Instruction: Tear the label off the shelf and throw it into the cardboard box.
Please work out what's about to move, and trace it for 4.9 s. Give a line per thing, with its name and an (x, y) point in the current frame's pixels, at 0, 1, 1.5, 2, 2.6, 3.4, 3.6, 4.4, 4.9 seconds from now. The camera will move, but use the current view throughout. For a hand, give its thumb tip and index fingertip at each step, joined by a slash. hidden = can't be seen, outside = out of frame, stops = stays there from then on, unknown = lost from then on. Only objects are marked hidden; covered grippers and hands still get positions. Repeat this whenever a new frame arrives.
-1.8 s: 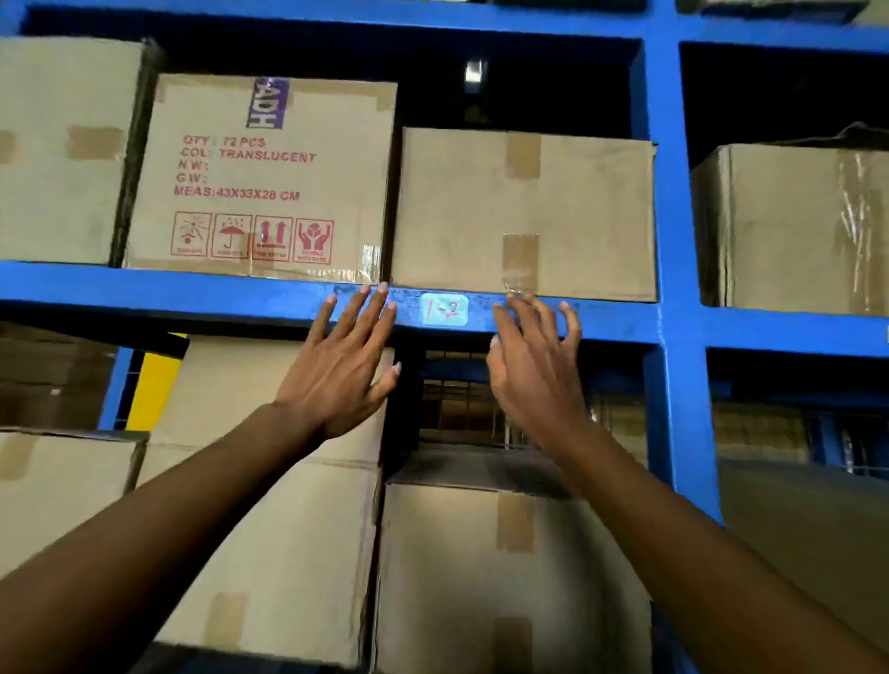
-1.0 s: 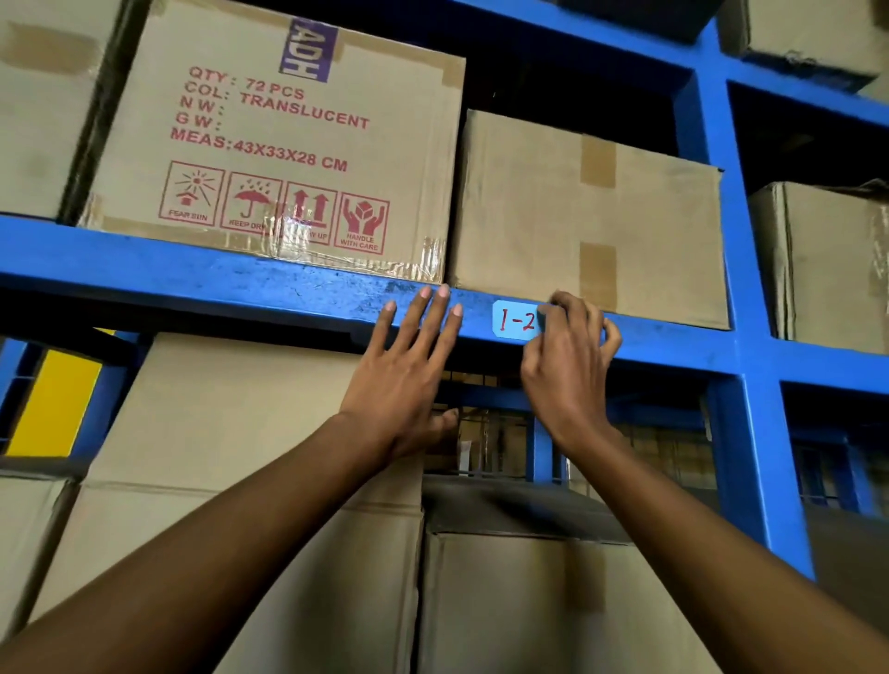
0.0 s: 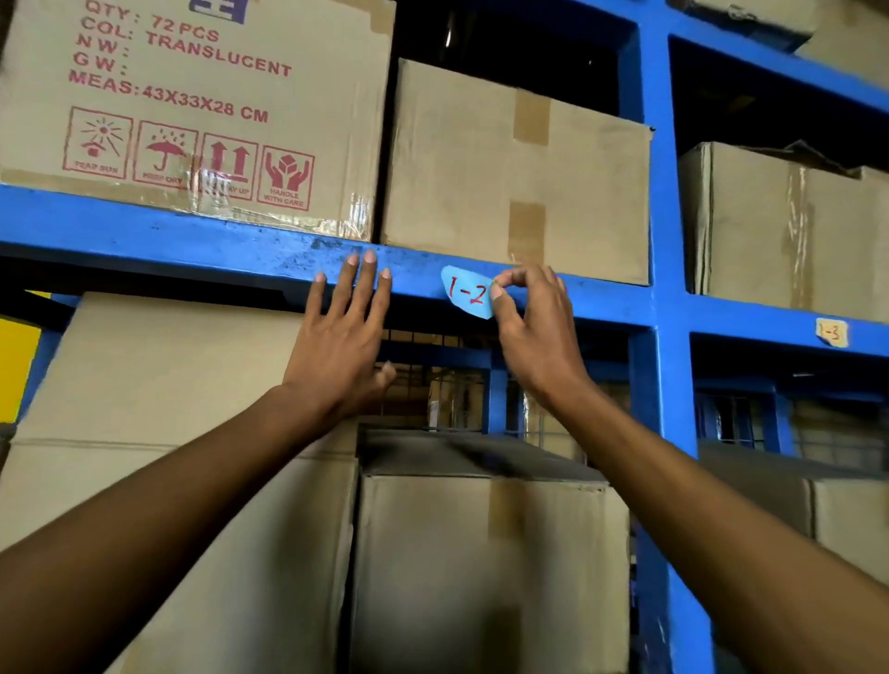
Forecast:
light blue 1-2 label: (468, 292) outside outside outside outside stops
left hand: (398, 358)/(385, 263) outside outside outside outside outside outside outside outside
right hand: (497, 286)/(492, 284) outside outside outside outside outside outside outside outside

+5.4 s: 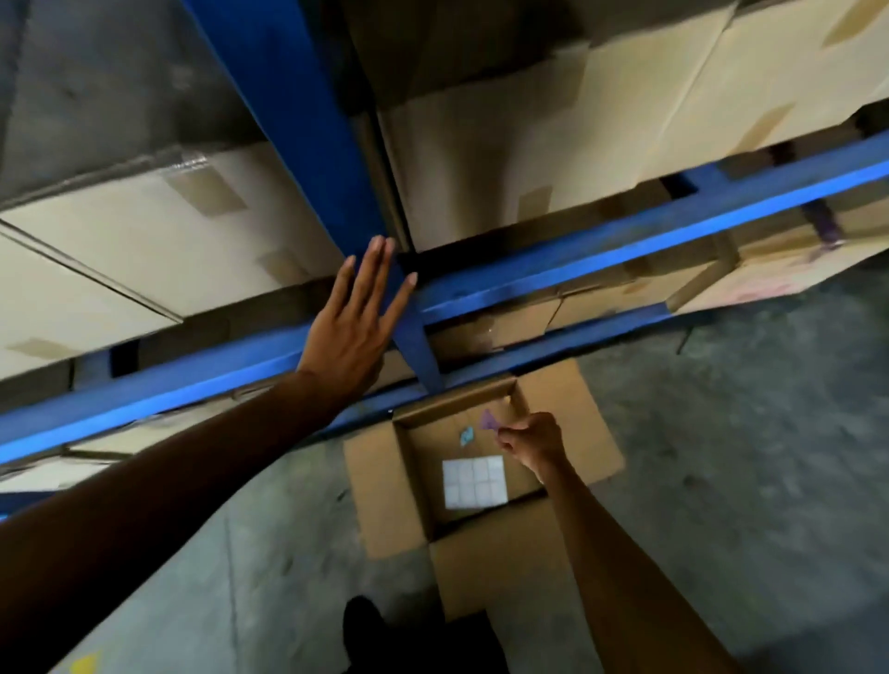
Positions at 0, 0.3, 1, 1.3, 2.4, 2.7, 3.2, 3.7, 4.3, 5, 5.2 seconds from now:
purple 1-4 label: (489, 421) (502, 459) (522, 424) (517, 426) hidden hidden hidden hidden hidden (456, 500) (456, 500)
pale orange 1-3 label: hidden hidden hidden hidden hidden hidden hidden hidden hidden (422, 339) (443, 394)
right hand: (495, 440)/(496, 436) (505, 454)/(503, 455) (534, 422)/(531, 422) (518, 436)/(521, 431) unknown

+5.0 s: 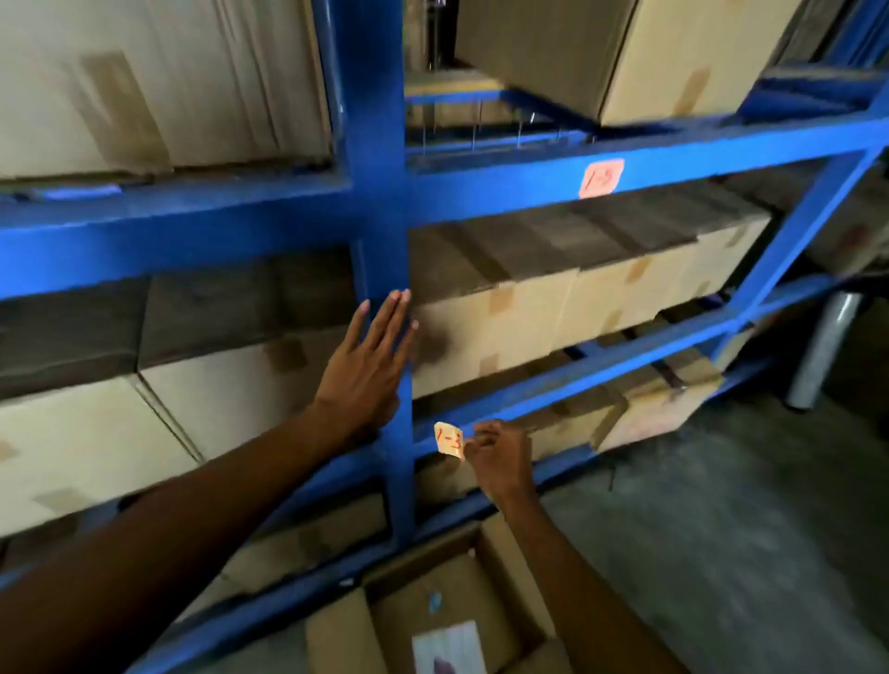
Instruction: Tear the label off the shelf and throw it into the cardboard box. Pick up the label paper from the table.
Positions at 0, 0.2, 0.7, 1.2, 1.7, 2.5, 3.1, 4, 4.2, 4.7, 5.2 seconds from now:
pale orange 1-3 label: (449, 439) (453, 492) (380, 524) (380, 524) (380, 524) (380, 524) (380, 524) (380, 524) (380, 524) hidden hidden
salmon pink 1-5 label: (601, 178) (601, 178) (601, 178) (601, 178) (601, 178) (628, 166) (479, 413) (402, 521) (402, 521) hidden hidden
left hand: (397, 383)/(414, 310) (388, 389)/(418, 322) (374, 389)/(418, 330) (436, 386)/(462, 313) (490, 227)/(516, 150) (482, 285)/(501, 183) (404, 417)/(419, 364) (399, 444)/(416, 398) (417, 473)/(427, 427) outside unknown
right hand: (470, 445)/(469, 435) (468, 497)/(467, 489) (464, 530)/(468, 533) (521, 412)/(515, 415) (642, 167)/(657, 153) (604, 174)/(609, 203) (488, 421)/(490, 421) (489, 568)/(494, 569) (517, 573)/(519, 576) outside unknown

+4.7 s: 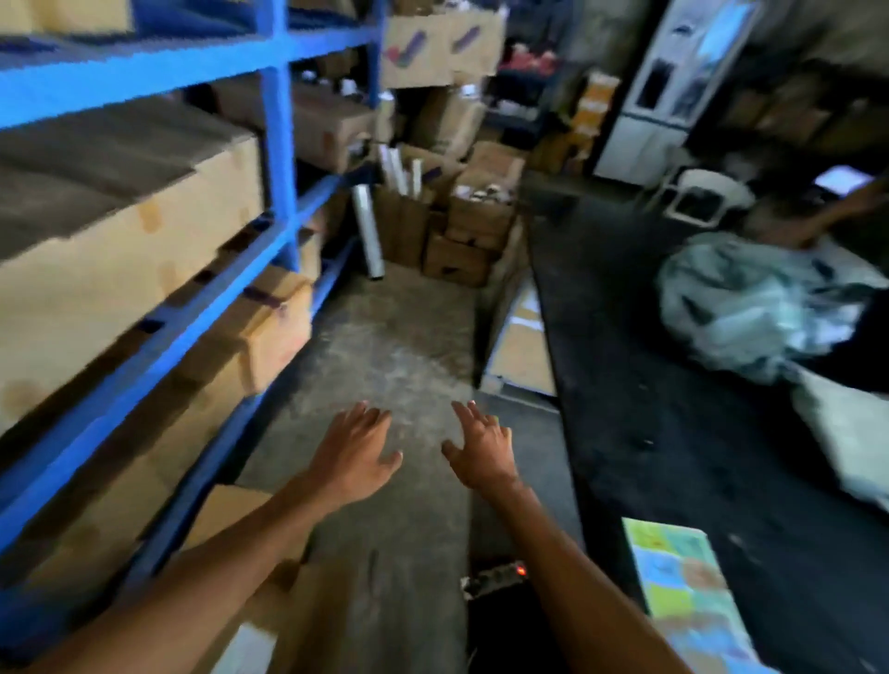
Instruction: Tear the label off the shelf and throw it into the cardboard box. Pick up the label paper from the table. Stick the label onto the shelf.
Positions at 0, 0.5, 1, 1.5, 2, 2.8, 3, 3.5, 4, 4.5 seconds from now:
multicolored label sheet: (676, 573) (676, 573) (676, 573) (612, 553) (526, 448) hidden hidden hidden hidden hidden
lime green 1-2 label: (647, 535) (647, 535) (647, 535) (579, 508) (499, 391) hidden hidden hidden hidden hidden
blue 1-4 label: (658, 567) (658, 567) (658, 567) (594, 538) (503, 424) hidden hidden hidden hidden hidden
left hand: (402, 449)/(388, 417) (649, 557)/(626, 513) (646, 583)/(638, 555) (580, 529)/(568, 526) (496, 412)/(490, 407) unknown
right hand: (444, 441)/(457, 399) (697, 579)/(717, 550) (707, 587)/(701, 569) (638, 547)/(635, 526) (553, 430)/(548, 423) unknown

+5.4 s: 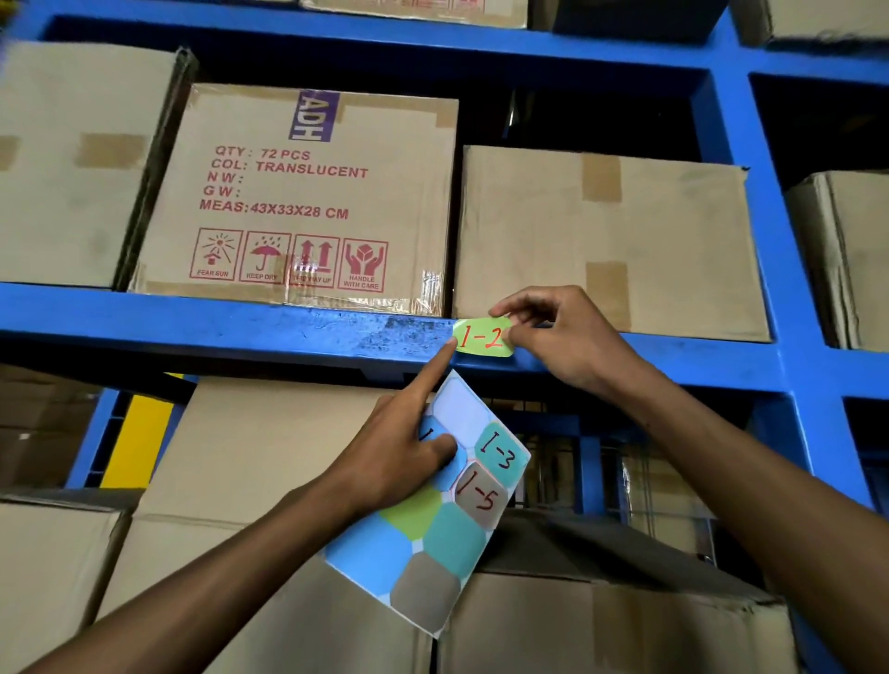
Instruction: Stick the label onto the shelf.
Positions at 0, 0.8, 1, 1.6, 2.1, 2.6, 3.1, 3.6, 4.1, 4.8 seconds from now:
multicolored label sheet: (432, 503) (422, 495) (421, 497) (417, 498) (413, 494) (413, 497) (409, 495) (400, 476) (396, 492) (433, 549)
blue 1-4 label: (436, 447) hidden hidden hidden hidden hidden hidden hidden hidden (441, 511)
left hand: (447, 433)/(458, 329) (451, 437)/(453, 335) (448, 436)/(454, 333) (446, 435)/(453, 333) (447, 432)/(454, 332) (447, 435)/(453, 334) (443, 431)/(452, 331) (448, 414)/(463, 313) (443, 430)/(459, 319) (446, 479)/(450, 378)
right hand: (506, 333)/(488, 317) (504, 337)/(487, 322) (505, 336)/(487, 320) (500, 340)/(503, 323) (501, 335)/(499, 341) (497, 329)/(500, 332) (498, 329)/(502, 332) (502, 330)/(503, 328) (534, 365)/(510, 316) (558, 407)/(533, 365)

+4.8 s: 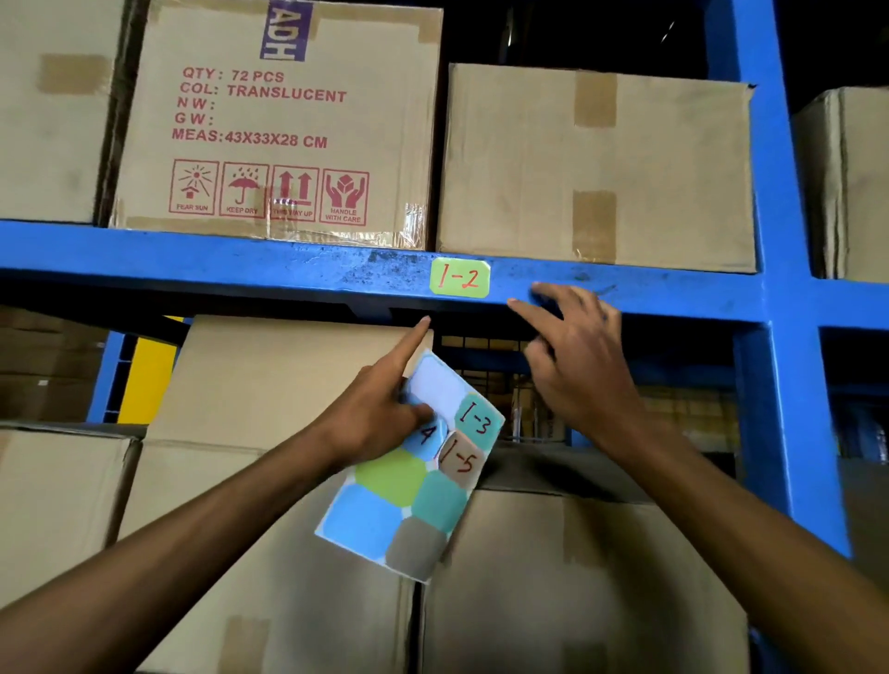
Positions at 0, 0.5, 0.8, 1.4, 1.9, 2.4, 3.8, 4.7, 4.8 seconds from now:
multicolored label sheet: (415, 468) (475, 545) outside outside outside outside outside outside outside
blue 1-4 label: (424, 435) (434, 501) (394, 615) outside outside outside outside stops
left hand: (429, 407)/(432, 312) (418, 462)/(420, 386) (370, 581)/(404, 545) outside outside outside outside outside outside
right hand: (536, 339)/(514, 299) (462, 514)/(465, 478) (420, 617)/(416, 609) outside outside outside outside outside outside

